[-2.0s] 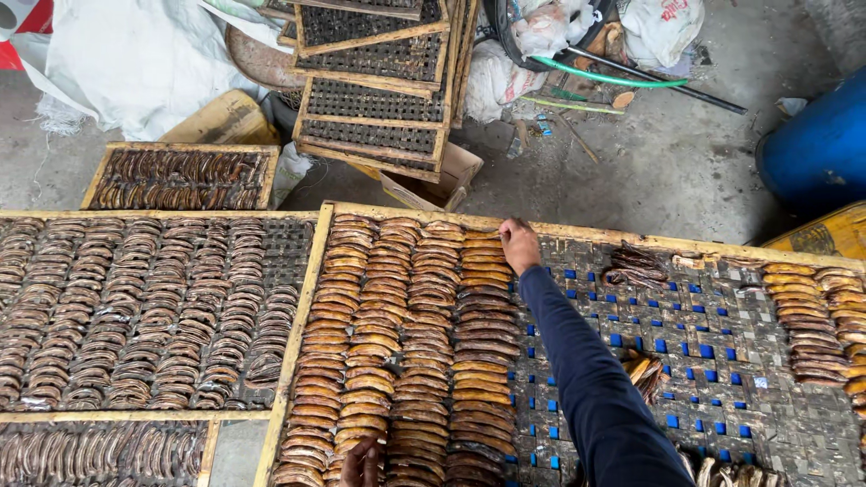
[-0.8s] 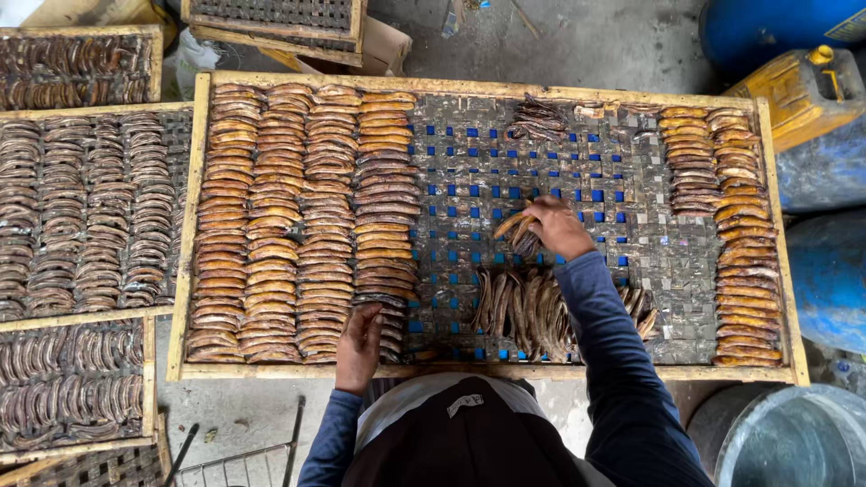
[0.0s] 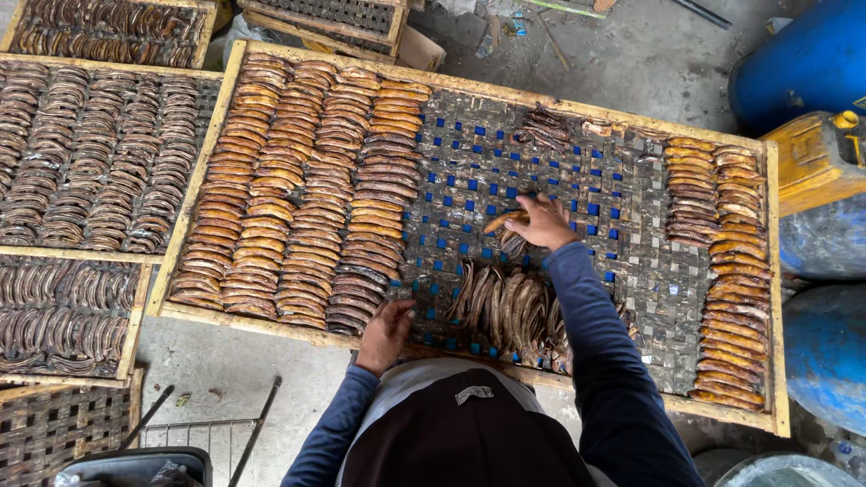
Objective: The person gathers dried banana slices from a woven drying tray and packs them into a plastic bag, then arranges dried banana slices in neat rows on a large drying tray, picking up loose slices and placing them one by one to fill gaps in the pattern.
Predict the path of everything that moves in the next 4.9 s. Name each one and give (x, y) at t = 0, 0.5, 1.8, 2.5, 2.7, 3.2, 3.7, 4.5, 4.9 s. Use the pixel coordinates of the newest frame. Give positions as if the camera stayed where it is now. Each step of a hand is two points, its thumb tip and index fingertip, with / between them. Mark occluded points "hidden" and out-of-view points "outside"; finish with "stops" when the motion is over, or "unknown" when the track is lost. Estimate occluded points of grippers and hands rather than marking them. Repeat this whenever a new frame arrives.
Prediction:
bunch of dark dried banana slices: (486, 299) (486, 299) (524, 309) (529, 302) (523, 300) (551, 303) (671, 343) (658, 348) (658, 348)
golden dried banana slice: (505, 221) (499, 224) hidden hidden hidden (398, 341) stops
left hand: (410, 314)/(410, 302) (408, 312)/(408, 301) (505, 311)/(486, 301) (516, 305)/(513, 288) (510, 297)/(501, 279) (546, 286)/(546, 286) (695, 396)/(668, 337) (359, 314)/(362, 307) (355, 319)/(358, 311)
right hand: (506, 223)/(517, 198) (507, 224)/(514, 215) (496, 334)/(535, 312) (516, 320)/(552, 313) (516, 312)/(544, 303) (539, 318)/(558, 297) (659, 359)/(660, 334) (553, 266)/(549, 242) (537, 224)/(529, 219)

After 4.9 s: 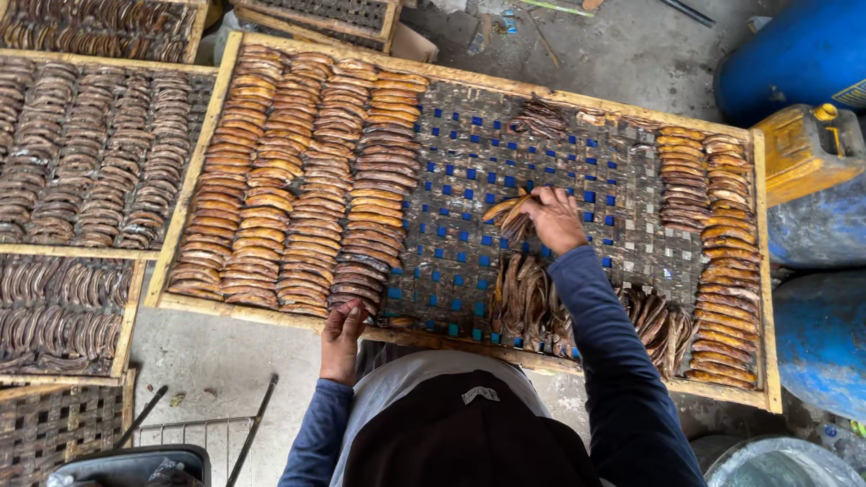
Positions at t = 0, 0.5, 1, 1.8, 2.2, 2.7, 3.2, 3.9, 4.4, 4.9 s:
brown dried banana slice: (518, 212) (448, 274) (412, 310) (400, 318) stops
golden dried banana slice: (499, 208) (499, 208) (499, 208) (499, 208) (499, 208) (499, 208) (499, 208) (503, 210) (509, 207) (404, 287)
left hand: (355, 312)/(358, 304) (400, 322)/(397, 302) (405, 327)/(408, 305) (391, 314)/(393, 303) (384, 313)/(388, 307) (378, 319)/(390, 310) (376, 310)/(384, 300) (389, 294)/(396, 290) (377, 302)/(386, 295) (409, 279)/(408, 264)
right hand: (534, 216)/(525, 211) (483, 278)/(474, 273) (437, 308)/(430, 299) (425, 325)/(422, 312) (437, 322)/(433, 316) (472, 288)/(468, 281) (530, 210)/(533, 197) (537, 220)/(534, 206) (541, 210)/(548, 200) (421, 284)/(421, 272)

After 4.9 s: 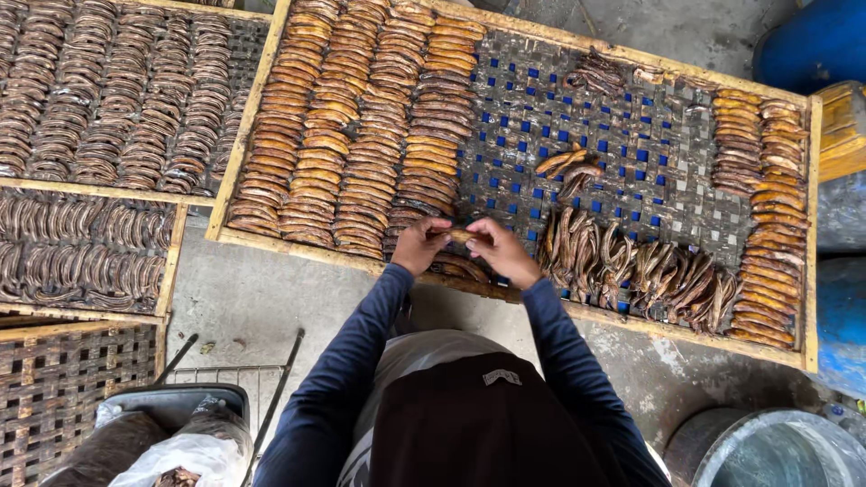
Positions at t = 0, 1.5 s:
left hand: (456, 233)/(454, 220) (431, 231)/(441, 215)

